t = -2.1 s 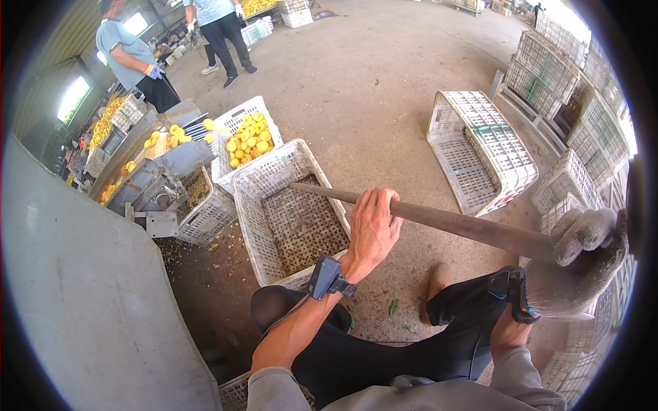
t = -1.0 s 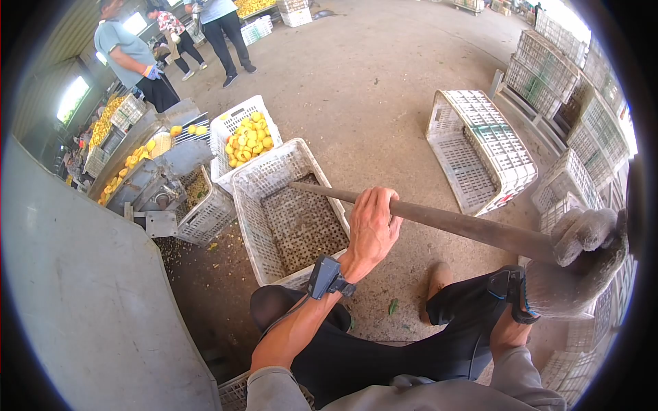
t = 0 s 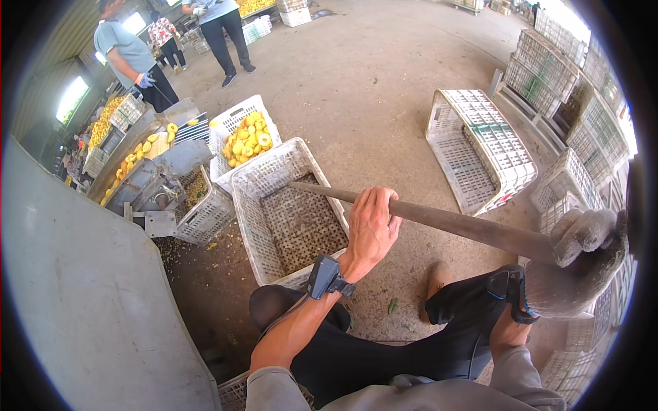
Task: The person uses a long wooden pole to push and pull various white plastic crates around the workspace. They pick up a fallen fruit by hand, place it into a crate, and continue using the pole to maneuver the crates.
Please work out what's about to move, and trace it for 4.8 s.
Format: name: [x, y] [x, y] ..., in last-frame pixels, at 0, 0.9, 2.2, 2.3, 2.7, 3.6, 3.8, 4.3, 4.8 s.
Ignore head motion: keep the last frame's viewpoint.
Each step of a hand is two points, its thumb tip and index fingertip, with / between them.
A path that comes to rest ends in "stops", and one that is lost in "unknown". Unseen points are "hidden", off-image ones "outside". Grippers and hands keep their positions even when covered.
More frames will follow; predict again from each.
long wooden pole: [411, 211] [410, 211] [426, 212] [425, 211] [419, 211] [411, 211] stops
right hand: [611, 245]/[614, 204] [610, 236]/[600, 235] [614, 240]/[613, 218] [613, 240]/[612, 215] [610, 240]/[615, 207] [611, 239]/[610, 216] [611, 241]/[611, 213] stops

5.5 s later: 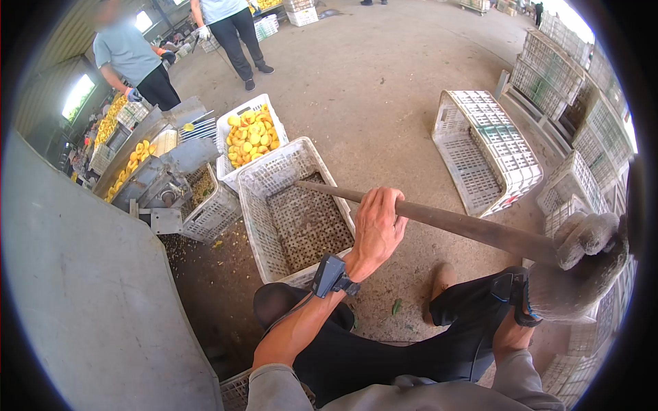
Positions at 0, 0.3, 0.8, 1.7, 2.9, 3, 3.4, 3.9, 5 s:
long wooden pole: [416, 212] [416, 211] [415, 212] [438, 215] [417, 211] [417, 210] [418, 210] [419, 211] [395, 198]
white plastic crate: [298, 214] [298, 214] [298, 214] [298, 214] [298, 214] [298, 214] [298, 214] [298, 214] [287, 202]
right hand: [616, 251]/[614, 220] [615, 250]/[610, 223] [612, 252]/[608, 225] [613, 242]/[614, 215] [612, 251]/[613, 209] [612, 251]/[614, 210] [613, 246]/[614, 213] [612, 241]/[615, 209] [550, 209]/[547, 170]

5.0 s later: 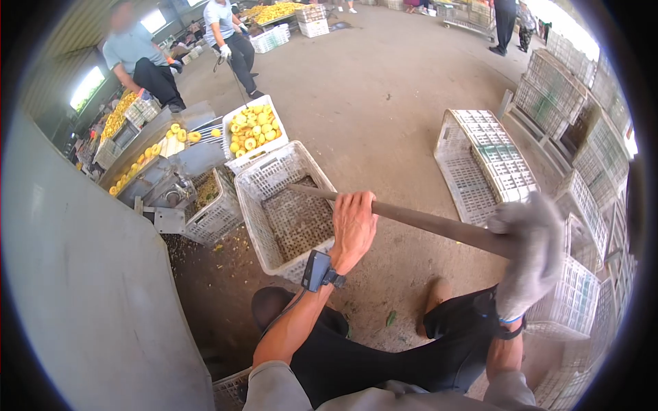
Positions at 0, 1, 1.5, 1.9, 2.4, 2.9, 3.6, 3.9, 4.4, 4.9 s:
long wooden pole: [391, 212] [286, 173] [394, 185] [478, 240] [362, 121] [237, 177] [187, 203] [185, 201] [206, 190] [294, 180]
white plastic crate: [290, 211] [266, 149] [270, 142] stops
white plastic crate: [483, 167] [483, 167] [483, 167] [483, 167] [483, 167] [482, 168] [433, 179] [374, 196] [312, 202] [328, 207]
left hand: [370, 212]/[370, 199] [320, 192]/[315, 177] [372, 186]/[369, 169] [446, 234]/[449, 221] [380, 156]/[363, 149] [255, 170]/[262, 182] [195, 194]/[210, 208] [195, 195]/[213, 212] [215, 183]/[233, 200] [303, 177]/[315, 201]
right hand: [532, 224]/[530, 189] [316, 190]/[316, 180] [582, 214]/[567, 194] unknown

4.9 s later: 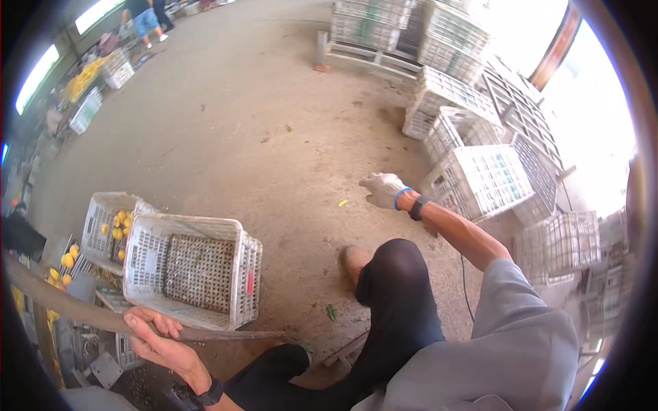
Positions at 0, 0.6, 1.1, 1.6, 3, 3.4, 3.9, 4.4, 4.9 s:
long wooden pole: [118, 323] [129, 300] [129, 300] [136, 302] [130, 306] [133, 292] [136, 280] [131, 278] [127, 286]
white crate with green stripe: [478, 183] [479, 185] [478, 187] [449, 189] [341, 173] [280, 155] [270, 152] stops
white crate with green stripe: [463, 134] [463, 134] [463, 134] [463, 134] [406, 140] [353, 126] [333, 136] [348, 153] [410, 176]
left hand: [121, 314]/[151, 322] [131, 289]/[159, 302] [134, 288]/[161, 299] [140, 292]/[167, 300] [134, 295]/[160, 303] [140, 282]/[166, 294] [140, 269]/[165, 278] [134, 267]/[160, 284] [132, 277]/[156, 291]
right hand: [369, 196]/[363, 183] [477, 196]/[482, 186] [472, 197]/[479, 192] [393, 191]/[403, 187] [403, 179]/[423, 164] [327, 173]/[345, 143] [340, 171]/[343, 156] [392, 176]/[393, 174] [458, 225]/[461, 224]

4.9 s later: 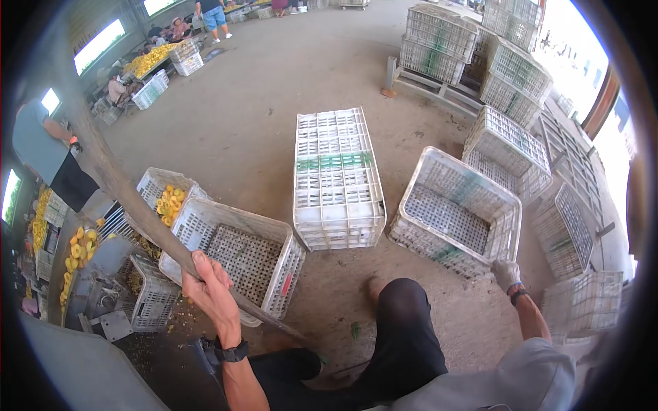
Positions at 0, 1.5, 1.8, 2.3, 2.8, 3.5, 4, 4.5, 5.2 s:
long wooden pole: [183, 257] [216, 257] [232, 258] [242, 276] [282, 263] [287, 276] [282, 270] [278, 266] [331, 218]
white crate with green stripe: [337, 179] [320, 176] [301, 203] [312, 195] stops
white crate with green stripe: [458, 214] [477, 238] stops
yellow peach half: hidden [189, 352] [189, 352] [189, 352] [189, 352] [189, 352] [190, 347] [184, 324] hidden
left hand: [191, 251]/[210, 268] [221, 256]/[222, 254] [238, 254]/[238, 253] [230, 283]/[244, 274] [193, 308]/[198, 314] [203, 358]/[199, 363] [193, 347]/[186, 343] [191, 324]/[182, 321] [249, 273]/[239, 268]
right hand: [493, 268]/[496, 268] [343, 184]/[346, 179] [293, 199]/[294, 189] [182, 195]/[193, 161] [253, 153]/[261, 112] [263, 177]/[260, 175] [264, 209]/[267, 199] [277, 212]/[281, 195] [330, 162]/[339, 130]

